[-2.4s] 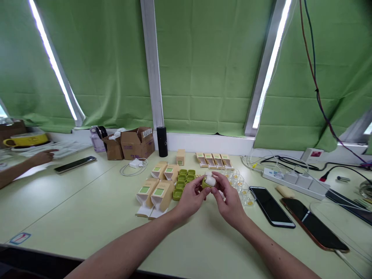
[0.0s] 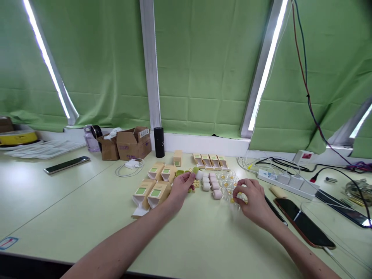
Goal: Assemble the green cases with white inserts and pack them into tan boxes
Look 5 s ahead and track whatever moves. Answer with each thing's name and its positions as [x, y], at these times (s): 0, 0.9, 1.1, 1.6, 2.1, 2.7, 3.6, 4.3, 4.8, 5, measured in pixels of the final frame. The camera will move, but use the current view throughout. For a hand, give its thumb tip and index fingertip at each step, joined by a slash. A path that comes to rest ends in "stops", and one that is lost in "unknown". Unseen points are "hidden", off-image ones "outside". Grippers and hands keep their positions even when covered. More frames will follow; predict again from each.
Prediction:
green case with white insert: [195, 172] [191, 170] [191, 169] [191, 172] [194, 175] [198, 178] [201, 180] [203, 181] stops
clear plastic cup with yellow sticker: [237, 202] [208, 180] [207, 182] [203, 188] [201, 189] [202, 187] [202, 188] [204, 186] stops
left hand: [197, 173]/[196, 180] [190, 169]/[192, 175] [190, 170]/[192, 175] [193, 173]/[192, 176] [196, 175]/[196, 174] [200, 178]/[198, 179] [203, 182]/[202, 181] [203, 185]/[198, 175] [206, 188]/[202, 177] [205, 188]/[203, 176]
right hand: [236, 196]/[235, 198] [216, 175]/[213, 174] [211, 179]/[213, 174] [201, 193]/[209, 178] [205, 184]/[212, 179] [206, 184]/[212, 179] [205, 184]/[212, 178] [209, 182]/[212, 176] stops

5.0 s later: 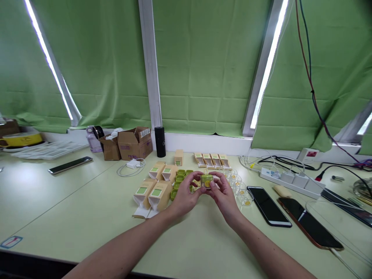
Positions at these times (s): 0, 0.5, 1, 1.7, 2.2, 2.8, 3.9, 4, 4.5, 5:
green case with white insert: [206, 180] [208, 178] [212, 178] [204, 184] [204, 190] [206, 199] stops
clear plastic cup with yellow sticker: [207, 184] [209, 182] [213, 181] [205, 188] [204, 195] [206, 205] stops
tan box with green label: [199, 159] [199, 159] [199, 159] [199, 159] [199, 159] [199, 159] [198, 157] [198, 157] [205, 152] [216, 163]
left hand: [206, 187]/[204, 176] [205, 186]/[200, 173] [201, 180]/[199, 177] [210, 193]/[207, 178] [205, 202]/[207, 187] [209, 210]/[209, 195] [205, 171]/[204, 166] [204, 169]/[203, 164] [197, 175]/[205, 165] [188, 198]/[203, 190]
right hand: [211, 181]/[211, 175] [215, 178]/[214, 177] [218, 178]/[213, 178] [213, 186]/[218, 173] [221, 176]/[219, 173] [218, 177]/[217, 176] [220, 176]/[215, 178] [219, 176]/[215, 178] [218, 175]/[217, 173] [219, 172]/[216, 171]

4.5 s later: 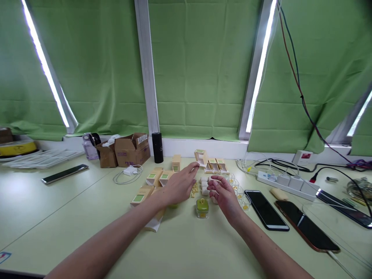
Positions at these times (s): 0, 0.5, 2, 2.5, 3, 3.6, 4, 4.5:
tan box with green label: [201, 158] [212, 168] [196, 187] [195, 182] [192, 172] [197, 177] stops
left hand: [194, 181]/[202, 170] [185, 205]/[200, 196] [187, 189]/[191, 185] [190, 191]/[186, 174] [189, 180]/[187, 175] [193, 182]/[192, 176] [195, 192]/[194, 178] [195, 190]/[195, 179]
right hand: [214, 181]/[213, 179] [215, 177]/[212, 177] [211, 186]/[213, 171] [211, 192]/[214, 176] [208, 196]/[208, 179] [208, 193]/[202, 181] [209, 189]/[204, 178] [206, 192]/[202, 179]

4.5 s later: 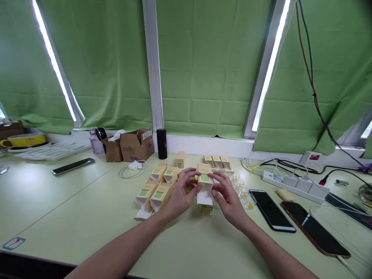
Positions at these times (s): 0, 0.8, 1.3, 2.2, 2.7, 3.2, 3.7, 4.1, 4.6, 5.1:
tan box with green label: [205, 176] [206, 178] [206, 178] [207, 177] [204, 178] [204, 178] [205, 178] [205, 178] [204, 178] [206, 168]
left hand: [201, 186]/[201, 176] [201, 188]/[202, 181] [202, 189]/[203, 181] [208, 197]/[203, 174] [203, 189]/[199, 176] [202, 189]/[199, 177] [203, 188]/[199, 177] [204, 190]/[199, 178] [203, 188]/[199, 180] [200, 189]/[202, 174]

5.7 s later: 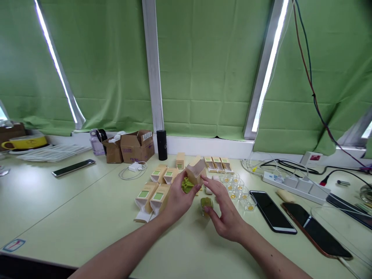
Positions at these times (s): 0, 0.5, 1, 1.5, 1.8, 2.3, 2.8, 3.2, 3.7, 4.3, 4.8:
green case with white insert: [206, 204] [206, 203] [212, 200] [212, 200] [212, 201] [213, 195] [212, 182] [214, 183] [209, 189] [206, 196] [204, 200]
clear plastic cup with yellow sticker: [206, 212] [206, 212] [212, 208] [212, 208] [212, 209] [212, 203] [207, 185] [210, 186] [206, 194] [202, 199] hidden
tan box with green label: [196, 172] [196, 180] [199, 200] [198, 201] [198, 201] [199, 201] [202, 204] [204, 206] stops
left hand: [200, 183]/[194, 174] [193, 188]/[191, 177] [193, 206]/[196, 190] [197, 194]/[197, 195] [196, 190]/[199, 193] [191, 188]/[199, 181] [191, 195]/[201, 182] [193, 196]/[202, 183] [194, 198]/[202, 181] stops
right hand: [208, 207]/[203, 184] [212, 209]/[207, 198] [216, 207]/[212, 198] [215, 208]/[211, 196] [215, 208]/[211, 196] [216, 202]/[213, 191] [217, 187]/[221, 175] [217, 185]/[221, 176] [212, 196]/[211, 184] [210, 203]/[207, 196] [208, 194]/[206, 198]

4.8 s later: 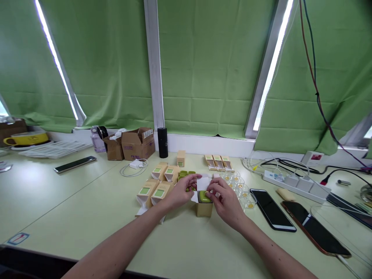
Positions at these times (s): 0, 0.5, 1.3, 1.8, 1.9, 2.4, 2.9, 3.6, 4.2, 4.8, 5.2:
left hand: [194, 197]/[203, 178] [194, 197]/[203, 178] [195, 192]/[203, 178] [204, 193]/[204, 179] [204, 193]/[204, 179] [203, 195]/[203, 180] [203, 196]/[203, 181] [203, 195]/[203, 192] [198, 197]/[204, 191] [199, 201]/[201, 203] [198, 202]/[198, 205]
right hand: [209, 192]/[207, 195] [206, 194]/[204, 198] [217, 185]/[214, 183] [214, 189]/[215, 181] [213, 189]/[215, 182] [210, 191]/[212, 184] [207, 193]/[211, 185] [209, 192]/[211, 184] [213, 198]/[212, 197] [213, 202]/[212, 202] [213, 201]/[212, 203]

